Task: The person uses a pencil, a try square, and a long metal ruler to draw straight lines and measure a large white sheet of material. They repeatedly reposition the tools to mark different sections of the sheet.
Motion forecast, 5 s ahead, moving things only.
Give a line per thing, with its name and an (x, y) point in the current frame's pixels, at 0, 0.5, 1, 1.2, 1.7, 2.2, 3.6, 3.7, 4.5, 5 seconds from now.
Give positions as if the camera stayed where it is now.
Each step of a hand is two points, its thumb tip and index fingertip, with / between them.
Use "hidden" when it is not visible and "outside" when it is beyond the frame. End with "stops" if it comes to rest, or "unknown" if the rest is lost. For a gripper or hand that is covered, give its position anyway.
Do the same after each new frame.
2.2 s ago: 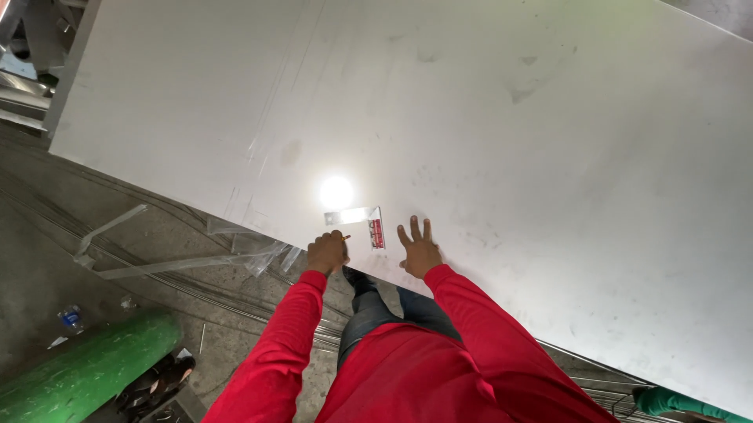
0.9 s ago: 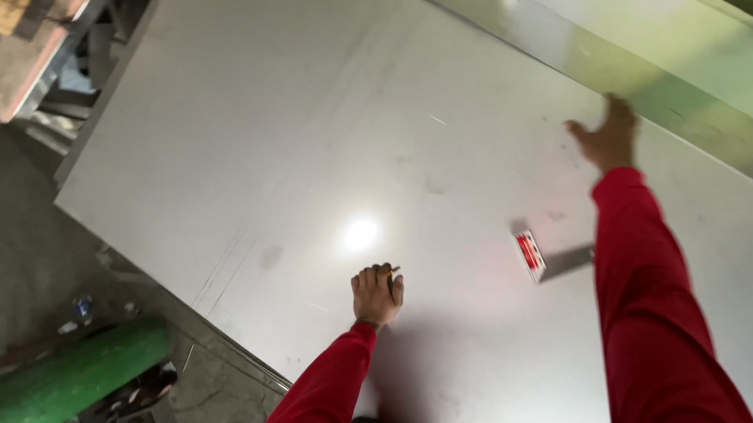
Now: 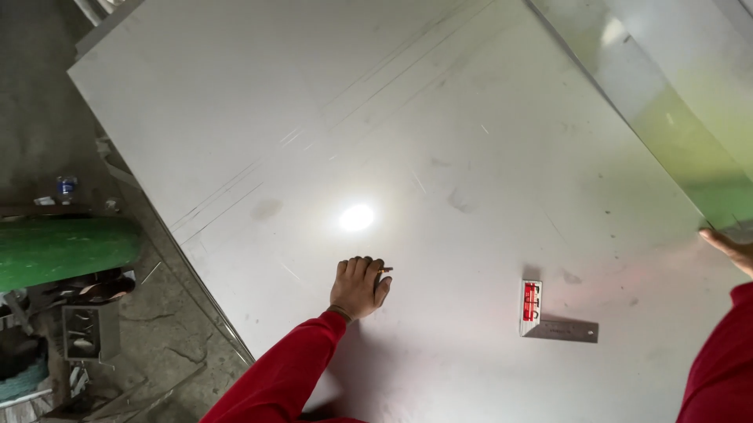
yellow pencil: (385, 269) (387, 262) (396, 258) (401, 299) hidden hidden (291, 356) (292, 359) (308, 362) (307, 362)
try square with red label: (541, 322) (541, 322) (541, 322) (541, 322) (407, 368) (367, 368) (376, 404) (376, 404) (376, 404) hidden
long metal ruler: (673, 150) (644, 208) (506, 281) (462, 326) (448, 357) (427, 365) (228, 370) (218, 375) (182, 386) (182, 384)
left hand: (389, 276)/(381, 264) (389, 271)/(382, 258) (399, 276)/(389, 257) (408, 324)/(400, 288) (404, 352)/(412, 346) (380, 364)/(383, 340) (301, 386)/(283, 349) (301, 390)/(284, 351) (320, 388)/(297, 350) (322, 391)/(296, 350)
right hand: (720, 242)/(700, 225) (642, 260)/(686, 251) (504, 326)/(540, 301) (459, 346)/(507, 326) (445, 377)/(499, 372) (461, 371)/(476, 375) (333, 376)/(359, 378) (335, 376)/(359, 372) (231, 273)/(239, 234) (229, 262)/(228, 220)

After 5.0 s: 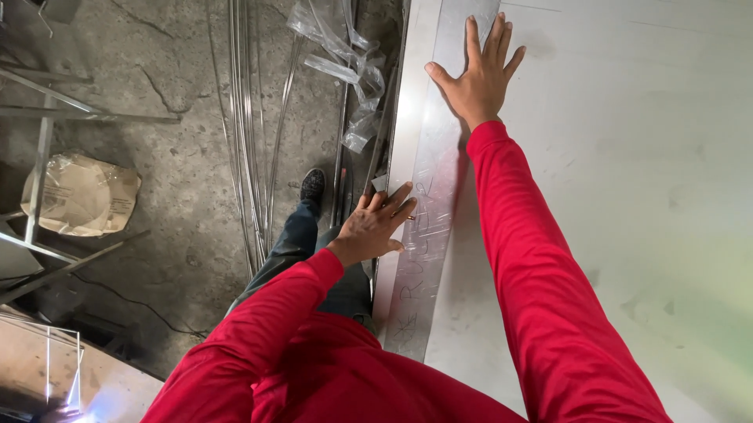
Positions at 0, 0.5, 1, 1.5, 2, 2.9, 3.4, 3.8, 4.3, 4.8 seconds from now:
yellow pencil: (411, 217) (412, 218) (412, 217) (411, 216) (409, 217) (409, 216) (410, 217) (410, 216) (410, 215) (408, 183)
left hand: (401, 249)/(415, 201) (403, 249)/(415, 201) (403, 250)/(415, 200) (402, 248)/(416, 200) (401, 248)/(415, 199) (402, 248)/(414, 198) (402, 247)/(414, 197) (401, 246)/(415, 197) (402, 246)/(414, 197) (413, 185)/(409, 174)
right hand: (426, 62)/(471, 16) (426, 60)/(472, 13) (424, 61)/(470, 13) (424, 60)/(469, 12) (423, 59)/(468, 12) (424, 58)/(469, 10) (423, 59)/(469, 10) (424, 58)/(468, 10) (423, 57)/(468, 8) (445, 46)/(468, 10)

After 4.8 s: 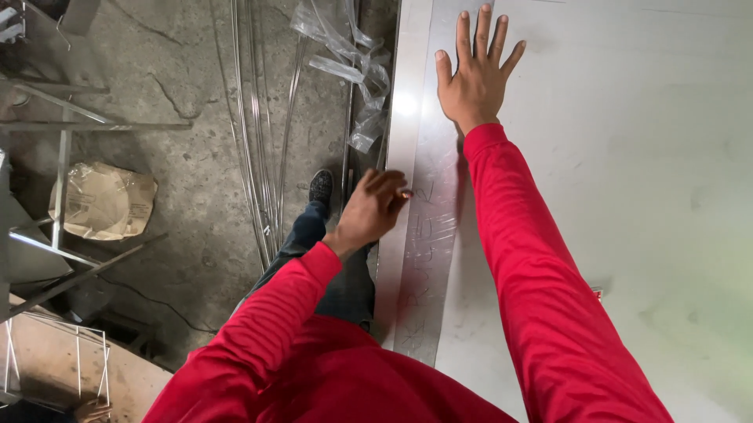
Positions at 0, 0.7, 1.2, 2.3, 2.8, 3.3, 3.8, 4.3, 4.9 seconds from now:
yellow pencil: (405, 194) (423, 2) hidden (435, 256) (440, 284) (429, 276) stops
long metal ruler: (437, 174) (441, 159) (440, 160) (427, 171) (421, 172) stops
left hand: (409, 196)/(405, 184) (424, 11)/outside (420, 33)/(425, 19) (407, 302)/(443, 263) (386, 301)/(441, 286) (382, 303)/(436, 284) stops
right hand: (439, 51)/(463, 13) (441, 53)/(464, 17) (445, 49)/(461, 19) (412, 56)/(454, 11) (406, 58)/(448, 22) stops

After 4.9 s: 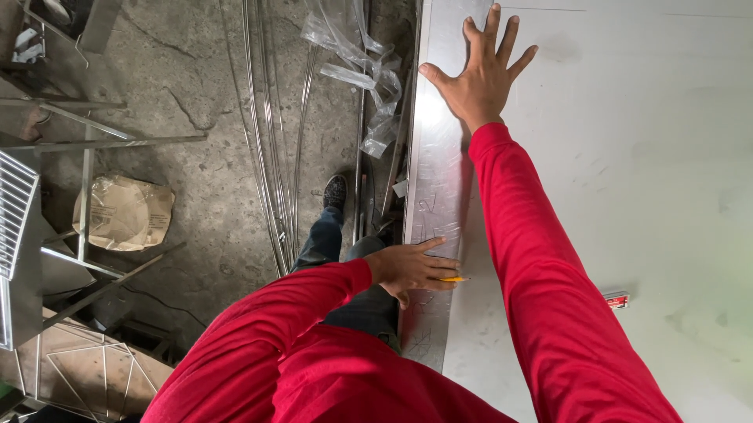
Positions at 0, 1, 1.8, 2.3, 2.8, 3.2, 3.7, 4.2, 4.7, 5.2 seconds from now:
yellow pencil: (451, 278) (453, 278) (452, 279) (451, 279) (451, 278) (452, 277) (454, 263) (418, 2) outside (412, 87)
left hand: (406, 308)/(457, 287) (407, 308)/(458, 286) (408, 307)/(457, 287) (407, 307)/(456, 287) (408, 307)/(456, 287) (408, 307)/(457, 287) (422, 290)/(459, 271) (419, 4)/outside outside (409, 158)/(413, 159)
right hand: (421, 67)/(464, 24) (421, 64)/(463, 21) (422, 65)/(464, 22) (422, 66)/(464, 22) (422, 65)/(464, 21) (422, 65)/(464, 21) (444, 46)/(467, 8) stops

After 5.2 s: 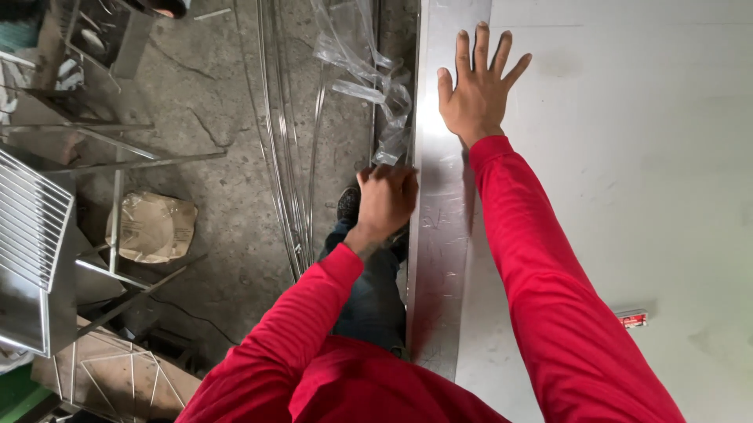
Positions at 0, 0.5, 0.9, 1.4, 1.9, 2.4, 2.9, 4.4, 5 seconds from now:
yellow pencil: (410, 110) (398, 198) (390, 266) (431, 311) (453, 325) (355, 181) (316, 86) (381, 21) (388, 21)
try square with red label: (632, 320) (632, 320) (632, 320) (632, 320) (614, 336) (401, 225) (338, 76) (417, 25) (410, 24)
long metal ruler: (445, 188) (438, 223) (476, 215) (576, 242) stops
left hand: (409, 178)/(413, 180) (404, 270)/(407, 257) (397, 275)/(400, 256) (440, 328)/(421, 316) (455, 335)/(443, 322) (370, 149)/(381, 186) (345, 116)/(341, 124) (388, 38)/(394, 23) (388, 28)/(399, 22)
right hand: (440, 69)/(461, 34) (410, 140)/(453, 104) (465, 151)/(506, 123) (604, 335)/(643, 341) (581, 331)/(598, 335) (434, 216)/(440, 215) (388, 118)/(390, 106) (395, 57)/(423, 35) (395, 49)/(423, 36)

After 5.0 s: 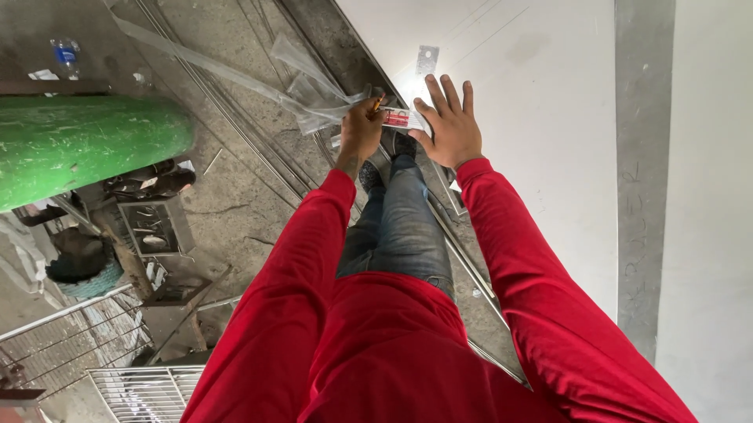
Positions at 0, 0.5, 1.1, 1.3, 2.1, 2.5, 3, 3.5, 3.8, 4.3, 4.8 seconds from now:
yellow pencil: (378, 105) (376, 104) (378, 105) (377, 105) (396, 105) (377, 102) (352, 98) (328, 95) (381, 79) (479, 49) outside
try square with red label: (411, 113) (410, 112) (410, 112) (409, 111) (419, 105) (421, 104) (420, 101) (406, 110) (406, 111) (516, 75) outside
left hand: (383, 111)/(385, 98) (382, 110)/(384, 97) (382, 112)/(385, 102) (382, 112)/(381, 96) (407, 106)/(408, 93) (412, 91)/(412, 77) (411, 99)/(409, 94) (356, 106)/(356, 94) (381, 121)/(373, 122) (493, 83)/(489, 73) outside
right hand: (407, 131)/(415, 101) (407, 130)/(414, 100) (408, 131)/(414, 101) (408, 130)/(415, 101) (406, 130)/(414, 100) (406, 129)/(414, 101) (407, 129)/(413, 100) (405, 131)/(412, 101) (406, 138)/(420, 95) (504, 101)/(527, 80) outside

